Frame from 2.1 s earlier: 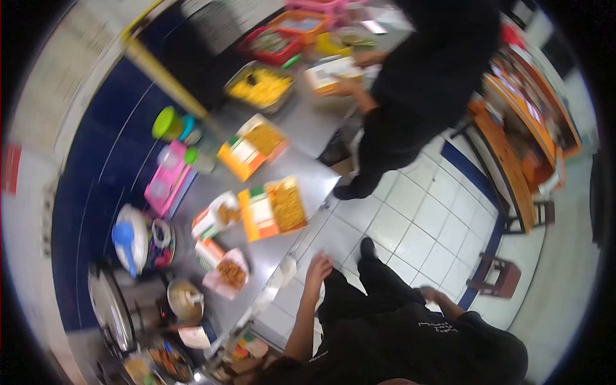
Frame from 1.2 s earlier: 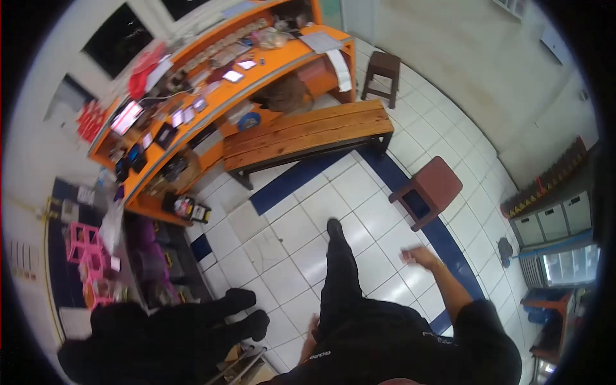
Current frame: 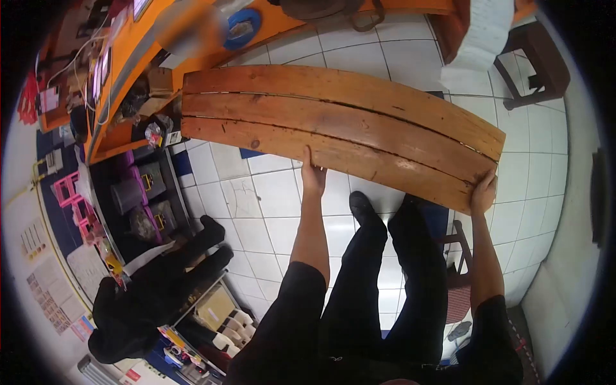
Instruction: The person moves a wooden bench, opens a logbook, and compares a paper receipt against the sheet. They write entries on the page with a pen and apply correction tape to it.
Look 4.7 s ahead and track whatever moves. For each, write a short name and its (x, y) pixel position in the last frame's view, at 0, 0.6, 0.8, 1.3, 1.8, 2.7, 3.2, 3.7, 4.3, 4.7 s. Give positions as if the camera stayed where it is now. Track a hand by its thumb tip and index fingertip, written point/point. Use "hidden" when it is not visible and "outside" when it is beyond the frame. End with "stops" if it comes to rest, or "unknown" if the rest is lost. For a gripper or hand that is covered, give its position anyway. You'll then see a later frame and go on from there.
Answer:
long wooden bench: (342, 123) (283, 161) stops
long handwritten paper receipt: (478, 40) (478, 40) (478, 40) (478, 40) (478, 40) (478, 40) (478, 40) (478, 40) outside hidden
left hand: (303, 148)/(313, 141) (363, 280)/(367, 275) (420, 285)/(425, 281) (561, 211)/(529, 210) unknown
right hand: (493, 169)/(486, 172) (487, 231)/(494, 214) (526, 210)/(532, 188) (576, 217)/(566, 201) unknown

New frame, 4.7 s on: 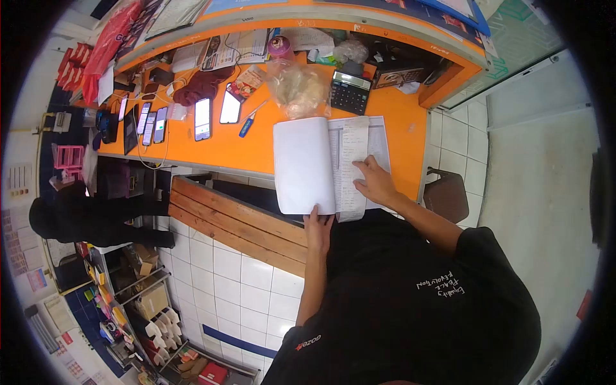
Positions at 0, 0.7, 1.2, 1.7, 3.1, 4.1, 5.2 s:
logbook with printed table sheets: (331, 166) (331, 166) (331, 166) (331, 164) (327, 166) (327, 162) (303, 176)
long handwritten paper receipt: (353, 168) (354, 168) (348, 169) (347, 168) (341, 172) (340, 173) (335, 166)
left hand: (317, 207)/(312, 201) (304, 224)/(298, 222) (285, 208)/(285, 201) (300, 206)/(296, 200) (302, 206)/(285, 208) (313, 213)/(311, 212) (326, 198)/(336, 184)
right hand: (357, 183)/(357, 164) (382, 183)/(378, 170) (350, 169)/(345, 150) (347, 170)/(341, 151) (331, 172)/(329, 140) (328, 177)/(327, 133) (325, 150)/(327, 142)

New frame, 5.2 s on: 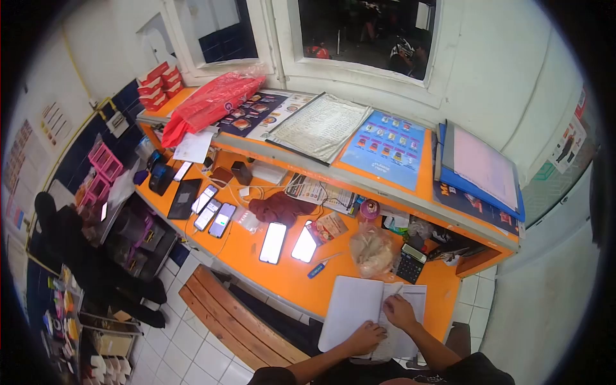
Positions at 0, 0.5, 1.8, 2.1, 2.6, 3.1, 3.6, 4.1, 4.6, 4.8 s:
long handwritten paper receipt: (389, 322) (389, 318) (359, 340) (365, 334) (371, 322) (370, 316) (366, 317) stops
silver pen: hidden (421, 313) (378, 318) (420, 294) (403, 302) (395, 307) (387, 298) (403, 291) stops
left hand: (374, 346)/(385, 336) (375, 342)/(383, 336) (360, 318)/(370, 305) (369, 310)/(382, 297) (376, 286)/(377, 278) (374, 286)/(376, 267) (371, 290)/(374, 285) (364, 300)/(369, 295) (360, 299)/(367, 294) (359, 294)/(364, 290)
right hand: (385, 309)/(387, 303) (410, 316)/(415, 315) (371, 325)/(380, 317) (412, 288)/(408, 287) (396, 295)/(396, 292) (386, 301)/(387, 299) (382, 294)/(385, 289) (399, 286)/(399, 283) stops

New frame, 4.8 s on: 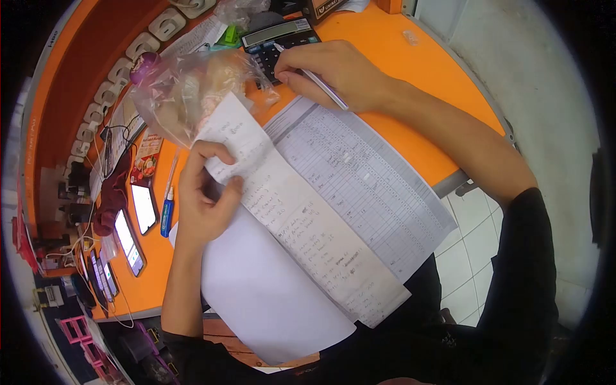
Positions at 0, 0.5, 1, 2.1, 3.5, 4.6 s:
long handwritten paper receipt: (296, 217) (272, 227) (266, 222) (269, 241) (245, 252) (249, 247)
silver pen: (313, 78) (313, 101) (293, 133) (427, 321) (337, 316) (416, 230)
left hand: (238, 180)/(229, 163) (188, 174)/(183, 131) (168, 166)/(164, 126) (209, 179)/(217, 146) (196, 197)/(209, 156) (199, 193)/(210, 156)
right hand: (288, 81)/(285, 75) (281, 109)/(277, 101) (278, 183)/(276, 163) (406, 323)/(406, 323) (346, 330)/(311, 324) (384, 239)/(378, 210)

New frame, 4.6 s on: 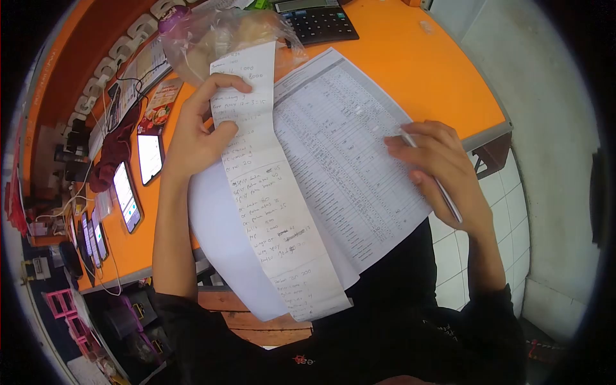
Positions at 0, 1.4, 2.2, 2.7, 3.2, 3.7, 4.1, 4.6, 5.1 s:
long handwritten paper receipt: (268, 188) (258, 213) (274, 226) (271, 222) (272, 218) (273, 214) (264, 213) (260, 212) (260, 210)
silver pen: (432, 175) (430, 178) hidden hidden (408, 186) (423, 172) stops
left hand: (224, 129)/(243, 92) (234, 201)/(243, 174) (270, 219)/(236, 179) (268, 220)/(233, 178) unknown
right hand: (402, 184)/(399, 153) (407, 201)/(406, 148) unknown

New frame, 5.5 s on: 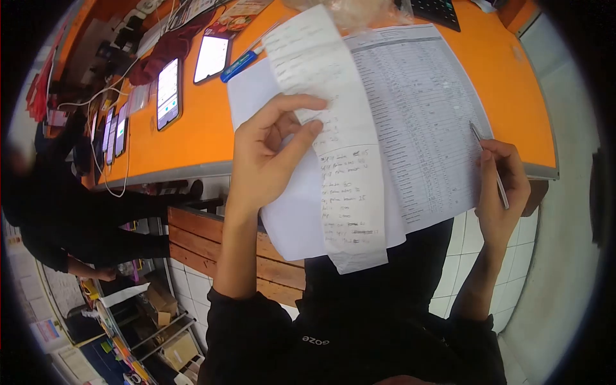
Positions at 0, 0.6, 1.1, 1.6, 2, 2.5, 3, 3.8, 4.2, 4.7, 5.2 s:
long handwritten paper receipt: (342, 140) (337, 140) (335, 140) (333, 143) (334, 148) (333, 147) (337, 146) (325, 145) (328, 143) (320, 146) (333, 149)
left hand: (315, 133)/(316, 93) (323, 135)/(318, 89) (325, 133)/(320, 87) (323, 136)/(317, 87) (323, 133)/(298, 71) (318, 132)/(311, 84) (312, 141)/(293, 68) (322, 133)/(313, 86) (319, 126)/(301, 71) (308, 130)/(278, 61) (315, 136)/(315, 102)

